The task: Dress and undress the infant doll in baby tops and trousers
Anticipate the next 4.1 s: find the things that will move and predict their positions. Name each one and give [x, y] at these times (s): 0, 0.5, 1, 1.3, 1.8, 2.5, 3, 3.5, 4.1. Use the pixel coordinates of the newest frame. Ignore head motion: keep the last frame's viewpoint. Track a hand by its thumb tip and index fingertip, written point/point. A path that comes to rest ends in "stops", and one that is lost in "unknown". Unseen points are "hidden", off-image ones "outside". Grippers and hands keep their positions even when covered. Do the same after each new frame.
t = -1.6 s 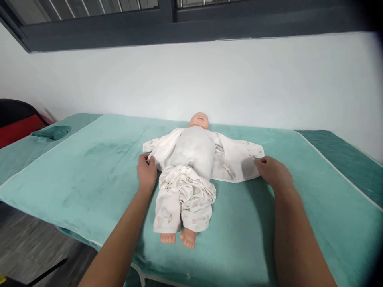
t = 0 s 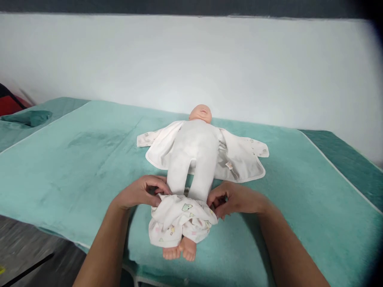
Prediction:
white printed baby trousers: [181, 218] [180, 219] [182, 221] [185, 218] [187, 209] [190, 190] [190, 184] stops
left hand: [164, 204]/[168, 198] [163, 185]/[165, 190] [176, 196]/[174, 184] [183, 169]/[183, 175] [171, 177]/[165, 180] [177, 147]/[174, 148] [179, 141]/[177, 146] [177, 150]/[177, 151] [177, 153]/[179, 149]
right hand: [213, 221]/[209, 216] [209, 215]/[198, 203] [196, 197]/[205, 199] [201, 175]/[208, 180] [213, 182]/[222, 188] [222, 157]/[218, 154] [216, 146]/[216, 152] [216, 161]/[218, 155] [216, 160]/[219, 160]

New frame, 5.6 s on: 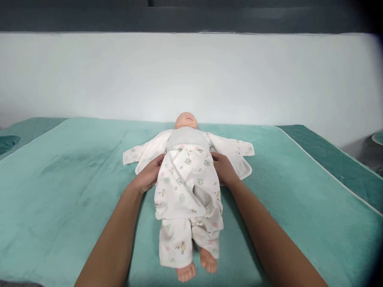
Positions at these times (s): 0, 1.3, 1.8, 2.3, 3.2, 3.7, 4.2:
white printed baby trousers: [189, 199] [191, 199] [183, 200] [184, 198] [192, 195] [194, 195] [193, 190]
left hand: [173, 168]/[174, 161] [175, 166]/[174, 152] unknown
right hand: [205, 161]/[202, 160] [211, 155]/[211, 154] [205, 166]/[207, 167] [205, 164]/[207, 166] [202, 157]/[201, 151] [206, 152]/[208, 148] [207, 152]/[204, 153]

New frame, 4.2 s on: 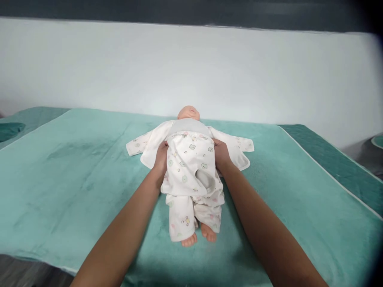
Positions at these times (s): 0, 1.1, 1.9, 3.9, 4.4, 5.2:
infant doll: [189, 126] [188, 127] [189, 125] [188, 122] [188, 125] [184, 119]
white printed baby trousers: [192, 180] [192, 183] [196, 182] [203, 180] [199, 182] [191, 186]
left hand: [176, 144]/[176, 144] [172, 146]/[170, 142] [179, 150]/[180, 142] [182, 143]/[182, 139] unknown

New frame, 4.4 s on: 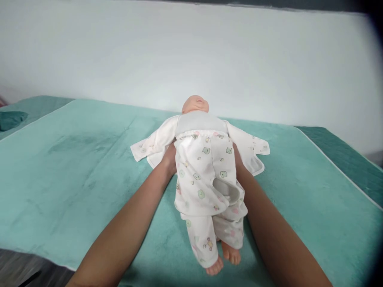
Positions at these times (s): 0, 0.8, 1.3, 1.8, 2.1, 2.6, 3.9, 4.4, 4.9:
white printed baby trousers: [209, 186] [202, 191] [203, 188] [202, 184] [201, 179] [202, 179] [199, 176] stops
right hand: [217, 141]/[220, 145] [217, 139]/[217, 138] [212, 135]/[214, 136] [207, 129]/[210, 131] [208, 122]/[211, 127] [206, 121]/[210, 128] [215, 136]/[210, 128] [213, 141]/[212, 128] unknown

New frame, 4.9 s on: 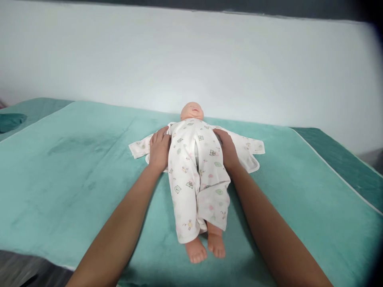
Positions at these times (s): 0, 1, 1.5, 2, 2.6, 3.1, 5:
white printed baby trousers: [197, 174] [199, 177] [201, 181] [199, 182] [197, 184] [194, 183] [207, 190]
left hand: [172, 144]/[173, 141] [182, 244]/[191, 234] [187, 285]/[199, 273] [189, 261]/[195, 252] [184, 273]/[186, 264] [174, 178]/[179, 168] [182, 178]/[182, 178]

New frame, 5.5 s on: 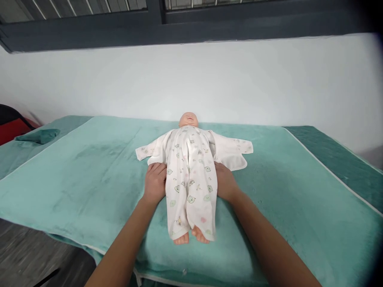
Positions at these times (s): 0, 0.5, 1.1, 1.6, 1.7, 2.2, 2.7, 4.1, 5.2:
white printed baby top: [225, 151] [223, 151] [223, 155] [218, 154] [206, 149] [202, 152] [197, 156] [185, 150] [186, 154]
left hand: [170, 171]/[168, 179] [163, 172]/[166, 181] [156, 174]/[164, 178] [163, 169]/[167, 168] [163, 169]/[167, 168] [164, 165]/[166, 164] [154, 163]/[155, 161] [172, 178]/[176, 168] [145, 157]/[139, 146]
right hand: [207, 177]/[206, 179] [215, 178]/[215, 186] [236, 161]/[243, 161] [223, 147]/[225, 145] [206, 154]/[209, 155] [208, 178]/[206, 177] [197, 134]/[196, 131] [191, 138]/[188, 135] [192, 139]/[189, 134]

